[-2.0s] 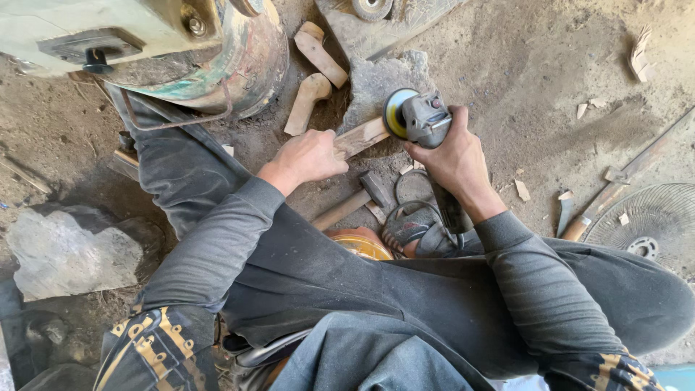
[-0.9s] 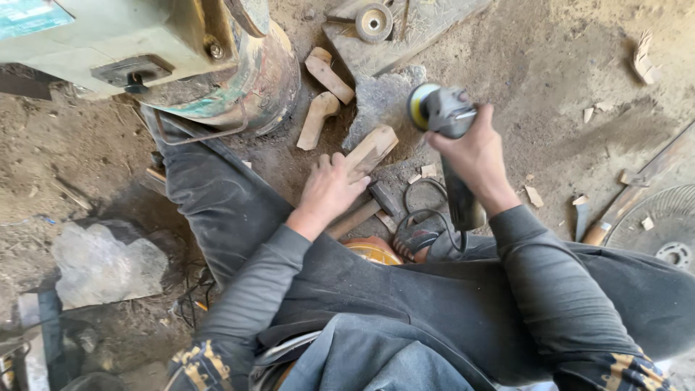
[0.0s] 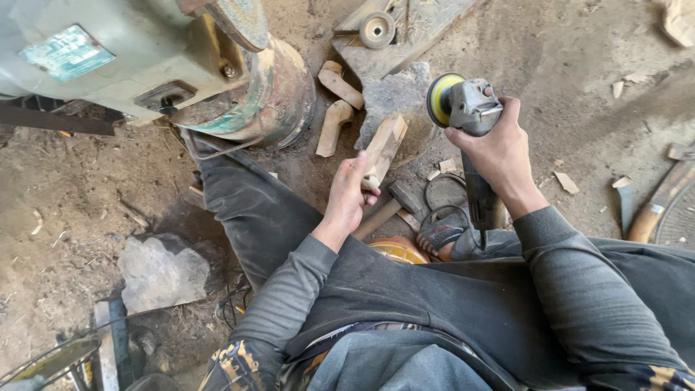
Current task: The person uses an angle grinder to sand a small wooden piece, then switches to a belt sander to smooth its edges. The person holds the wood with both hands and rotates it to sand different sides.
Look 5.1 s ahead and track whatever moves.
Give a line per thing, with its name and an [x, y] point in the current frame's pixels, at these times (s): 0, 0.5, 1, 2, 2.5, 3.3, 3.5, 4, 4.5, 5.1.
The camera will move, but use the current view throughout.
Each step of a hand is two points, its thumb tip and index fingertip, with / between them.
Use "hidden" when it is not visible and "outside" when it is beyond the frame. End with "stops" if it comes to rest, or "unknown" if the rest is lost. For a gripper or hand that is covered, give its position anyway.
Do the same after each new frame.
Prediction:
angle grinder with yellow disc: [475, 112] [429, 131] [409, 146] [407, 149] [396, 151] [408, 141] [400, 145] [418, 134] [417, 133] [410, 137]
curved light wooden handle piece: [381, 151] [356, 155] [352, 159] [350, 160] [346, 161] [351, 152] stops
left hand: [361, 156]/[367, 165] [323, 164]/[337, 165] [320, 160]/[328, 164] [318, 157]/[328, 163] [315, 156]/[327, 164] [321, 148]/[332, 152] stops
right hand: [449, 133]/[500, 101] [414, 157]/[454, 114] [405, 173]/[434, 129] [399, 174]/[430, 129] [389, 177]/[420, 132] [400, 166]/[432, 122] [397, 175]/[424, 131] [405, 158]/[443, 118] [400, 157]/[440, 117] [400, 163]/[435, 120]

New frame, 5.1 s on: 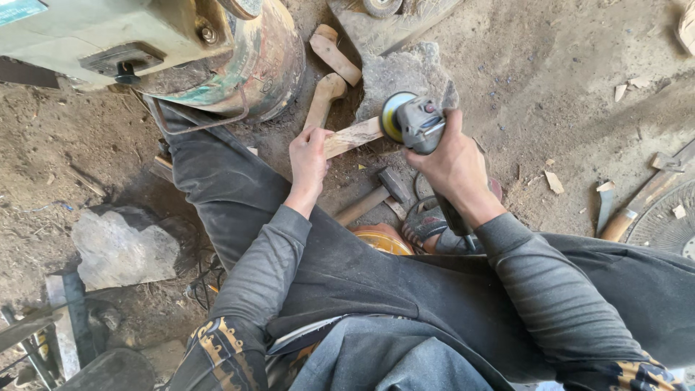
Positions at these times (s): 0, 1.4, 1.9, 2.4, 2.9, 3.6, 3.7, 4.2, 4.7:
angle grinder with yellow disc: [421, 126] [459, 108] [470, 122] [422, 138] [405, 154] [414, 146] [401, 156] [418, 145] [433, 135]
curved light wooden handle piece: [357, 135] [366, 134] [375, 137] [364, 139] [364, 138] [366, 137] [361, 137] [367, 137] [370, 136]
left hand: [322, 130]/[334, 134] [343, 141]/[341, 128] [353, 143]/[355, 131] [338, 130]/[353, 139] [340, 129]/[353, 140] stops
right hand: [408, 152]/[449, 109] [433, 129]/[484, 94] [493, 123]/[452, 117] [411, 167]/[448, 119] [399, 182]/[430, 137] [407, 174]/[439, 130] [395, 183]/[425, 136] [410, 174]/[445, 129] [421, 159]/[458, 118]

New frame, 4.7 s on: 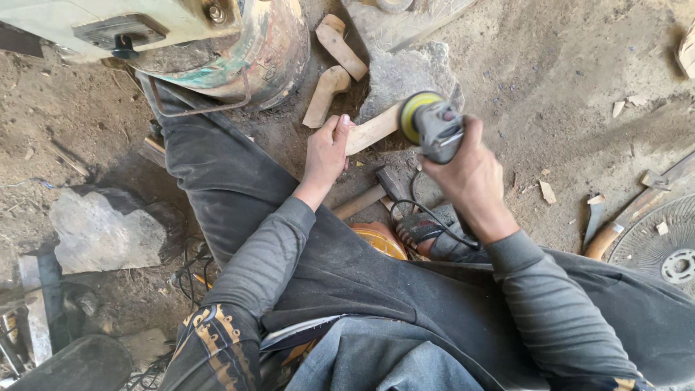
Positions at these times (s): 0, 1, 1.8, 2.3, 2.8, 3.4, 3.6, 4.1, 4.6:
angle grinder with yellow disc: [439, 131] [460, 118] [409, 141] [419, 140] [442, 123] [468, 103] [450, 113] [410, 140] [427, 131]
curved light wooden handle piece: [374, 129] [380, 132] [364, 148] [371, 143] [381, 140] [390, 133] [383, 137] [359, 149] [375, 141]
left hand: [347, 117]/[355, 130] [370, 156]/[353, 121] [374, 164]/[351, 144] [373, 166]/[350, 147] [373, 168]/[350, 147] [371, 167]/[351, 146] [371, 168]/[350, 147] stops
right hand: [425, 156]/[466, 116] [437, 144]/[490, 104] [395, 173]/[439, 125] [407, 170]/[448, 123] [427, 152]/[470, 108] [446, 129]/[496, 92] [432, 140]/[478, 102] [394, 169]/[435, 120] [414, 161]/[457, 113]

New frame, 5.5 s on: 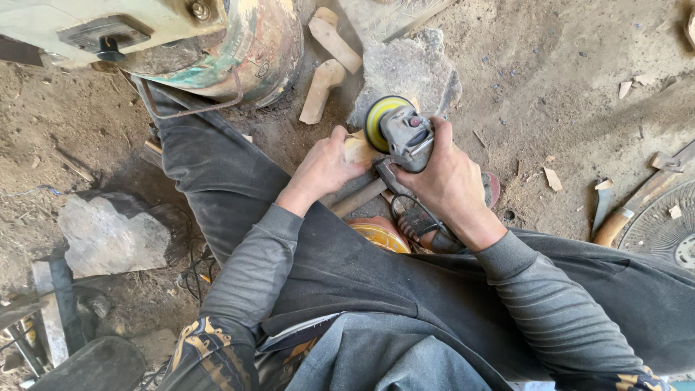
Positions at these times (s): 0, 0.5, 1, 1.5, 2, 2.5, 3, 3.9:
angle grinder with yellow disc: [407, 138] [453, 98] [402, 141] [452, 101] [453, 107] [414, 131] [405, 139] [408, 143]
curved light wooden handle piece: [362, 146] [383, 128] [357, 147] [382, 130] [378, 126] [364, 137] stops
left hand: [367, 164]/[344, 144] [369, 165]/[343, 146] [367, 164]/[343, 145] [366, 167]/[344, 146] [364, 149]/[352, 128] [371, 160]/[355, 127] [371, 156]/[354, 136] [375, 159]/[359, 132]
right hand: [395, 169]/[434, 117] [434, 130]/[483, 83] [389, 173]/[431, 121] [434, 129]/[480, 86] [428, 135]/[482, 90] [403, 163]/[443, 110] [395, 171]/[433, 116] [399, 176]/[437, 123]

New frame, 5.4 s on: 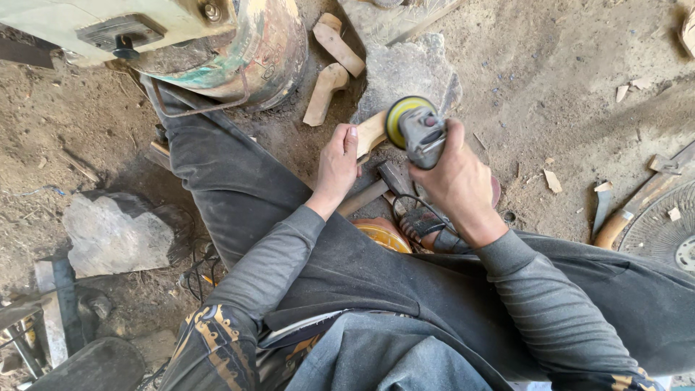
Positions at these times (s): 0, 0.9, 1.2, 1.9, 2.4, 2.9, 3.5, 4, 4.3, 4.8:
angle grinder with yellow disc: [422, 137] [423, 139] [458, 118] [447, 121] [407, 143] [453, 118] [446, 123] [406, 144] [431, 131] [406, 143]
curved light wooden handle piece: [372, 130] [373, 129] [384, 124] [382, 125] [364, 136] [383, 122] [381, 127] [364, 135] [377, 126] [364, 135]
right hand: [411, 165]/[451, 120] [412, 168]/[450, 125] [442, 146]/[488, 111] [429, 146]/[474, 111] [397, 172]/[435, 124] [435, 144]/[482, 107] [427, 148]/[474, 112] [395, 174]/[432, 127] [420, 156]/[459, 118] [396, 174]/[434, 125]

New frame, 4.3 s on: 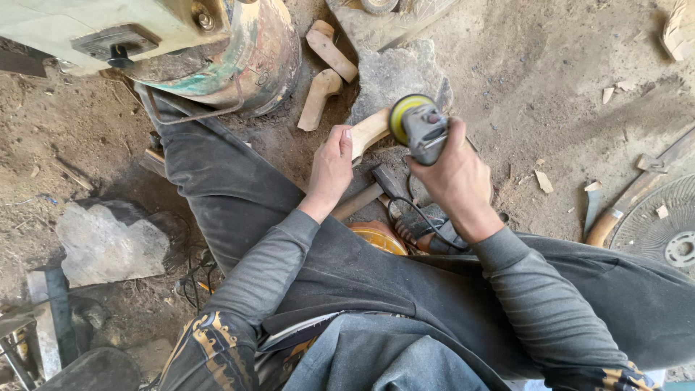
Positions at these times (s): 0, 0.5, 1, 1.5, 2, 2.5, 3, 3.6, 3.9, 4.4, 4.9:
angle grinder with yellow disc: [425, 134] [400, 146] [438, 127] [401, 149] [468, 114] [416, 138] [424, 134] [446, 122] [404, 141] [441, 125] [459, 116]
curved light wooden handle piece: [371, 129] [358, 138] [376, 127] [360, 137] [376, 133] [361, 141] [365, 140] [373, 134] [358, 147] [373, 136] [378, 135]
left hand: [348, 133]/[351, 133] [348, 133]/[351, 129] [350, 134]/[352, 130] [349, 134]/[351, 128] [360, 152]/[342, 129] [366, 163]/[344, 140] [367, 166]/[343, 148] [367, 167]/[344, 145] [367, 165]/[342, 150] [370, 170]/[344, 151] [367, 174]/[342, 152]
right hand: [414, 158]/[451, 120] [391, 176]/[427, 128] [423, 154]/[466, 115] [391, 178]/[426, 130] [444, 137]/[497, 106] [404, 166]/[444, 119] [410, 159]/[451, 119] [427, 145]/[474, 111] [396, 169]/[431, 123] [427, 151]/[469, 114] [437, 136]/[486, 107]

